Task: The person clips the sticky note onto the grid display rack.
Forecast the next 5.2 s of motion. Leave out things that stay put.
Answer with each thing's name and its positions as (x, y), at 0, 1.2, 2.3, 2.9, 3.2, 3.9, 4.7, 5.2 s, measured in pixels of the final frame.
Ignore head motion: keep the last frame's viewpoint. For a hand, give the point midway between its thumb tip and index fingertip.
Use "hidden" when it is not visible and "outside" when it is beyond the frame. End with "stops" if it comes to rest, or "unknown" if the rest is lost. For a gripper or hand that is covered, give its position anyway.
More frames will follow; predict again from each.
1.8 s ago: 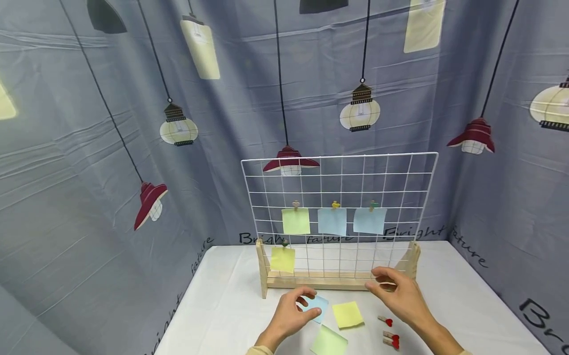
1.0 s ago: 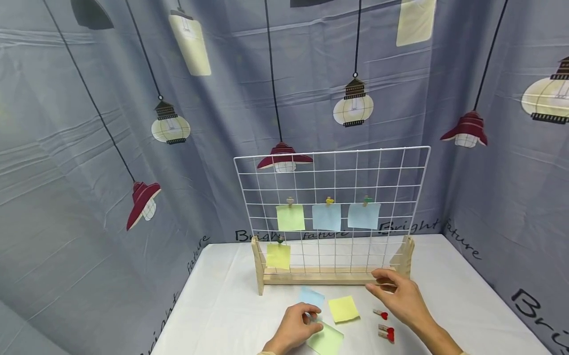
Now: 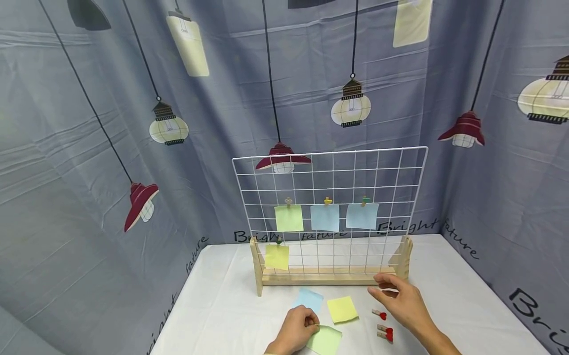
green sticky note: (325, 340) (314, 310) (310, 299) (310, 299) (310, 299) (310, 297) (307, 292) (307, 284)
wooden clip with red heart: (380, 314) (380, 314) (380, 314) (378, 313) (378, 313) (382, 303) (364, 281) (346, 270)
left hand: (326, 328) (314, 295) (308, 285) (309, 285) (309, 286) (308, 284) (305, 279) (305, 272)
right hand: (378, 283) (381, 288) (388, 303) (391, 312) (390, 314) (392, 304) (371, 279) (355, 270)

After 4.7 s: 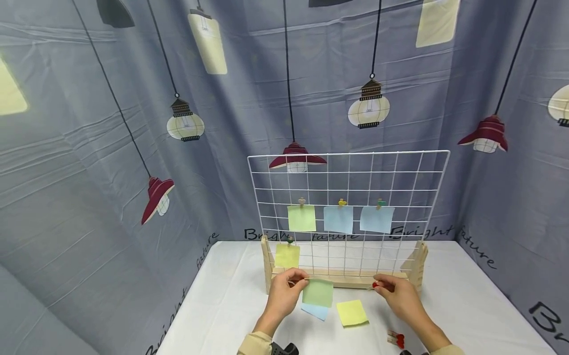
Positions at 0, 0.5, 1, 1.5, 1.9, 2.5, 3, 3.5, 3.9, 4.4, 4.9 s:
green sticky note: (317, 293) (318, 285) (319, 276) (317, 268) (318, 261) (320, 259) stops
wooden clip with red heart: (376, 285) (358, 273) (342, 260) (335, 252) (328, 246) (326, 245) stops
left hand: (316, 280) (316, 273) (317, 264) (316, 255) (317, 249) (318, 248) (319, 247) (319, 248) (318, 249) (316, 252) (321, 255)
right hand: (382, 284) (366, 274) (353, 261) (345, 252) (338, 247) (335, 244) (332, 245) (330, 244) (330, 243) (334, 245) (337, 254)

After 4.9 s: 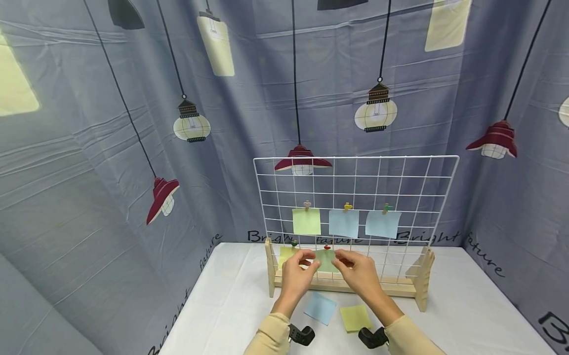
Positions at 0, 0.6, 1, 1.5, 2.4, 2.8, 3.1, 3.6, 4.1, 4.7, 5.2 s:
blue sticky note: (321, 309) (321, 309) (321, 309) (321, 309) (321, 309) (321, 309) (321, 309) (324, 308) (324, 307) (317, 299) (316, 294)
left hand: (325, 259) (326, 270) (324, 277) (320, 280) (325, 285) (326, 289) (325, 295) (324, 299) (321, 297) (315, 289) (312, 284)
right hand: (341, 258) (353, 275) (371, 284) (387, 289) (393, 300) (396, 306) (399, 307) (401, 310) (404, 311) (406, 316) (406, 322)

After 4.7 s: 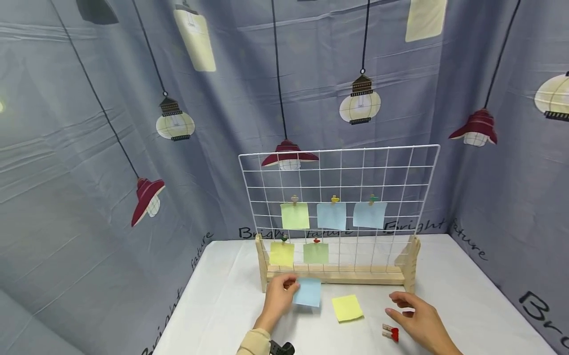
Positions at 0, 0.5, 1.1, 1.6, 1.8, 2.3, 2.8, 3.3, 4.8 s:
blue sticky note: (308, 292) (305, 288) (305, 291) (304, 293) (304, 293) (306, 292) (308, 293) (318, 294) (339, 268)
wooden clip with red heart: (390, 328) (390, 328) (390, 328) (390, 327) (391, 323) (396, 312) (392, 304) (388, 297) (363, 262)
left hand: (306, 283) (303, 278) (303, 282) (302, 283) (302, 283) (304, 281) (307, 283) (315, 283) (337, 259)
right hand: (395, 304) (395, 310) (399, 325) (402, 327) (403, 325) (408, 310) (401, 300) (397, 294) (374, 260)

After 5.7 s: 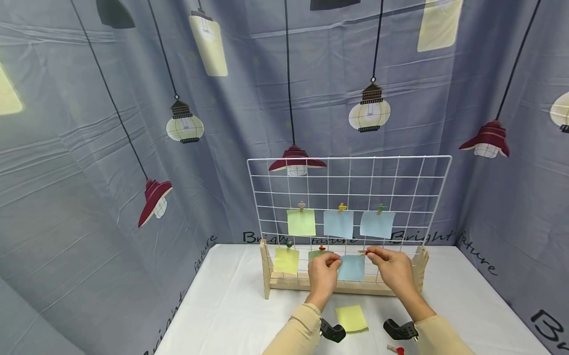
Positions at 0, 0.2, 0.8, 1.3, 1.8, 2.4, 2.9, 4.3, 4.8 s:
left hand: (349, 259) (349, 259) (351, 256) (351, 257) (346, 260) (348, 262) (338, 271) (313, 286) (335, 294)
right hand: (375, 252) (373, 251) (369, 250) (367, 248) (372, 250) (367, 260) (371, 271) (397, 290) (399, 297)

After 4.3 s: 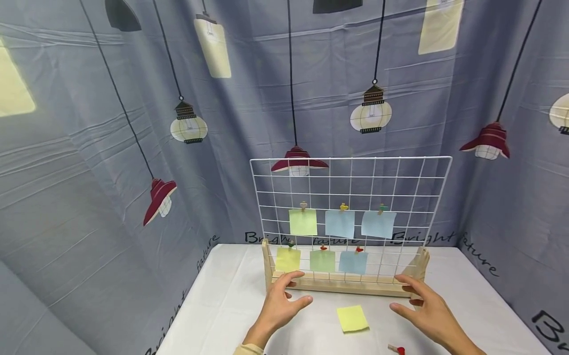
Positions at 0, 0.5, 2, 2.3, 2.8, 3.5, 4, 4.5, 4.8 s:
yellow sticky note: (353, 319) (353, 319) (353, 319) (354, 318) (353, 317) (344, 306) (333, 301) stops
left hand: (315, 285) (337, 293) (357, 316) (352, 311) (349, 308) (343, 295) (331, 289) (328, 286) (330, 285)
right hand: (398, 290) (399, 296) (406, 306) (404, 307) (402, 308) (400, 310) (401, 326) (400, 342) (403, 350)

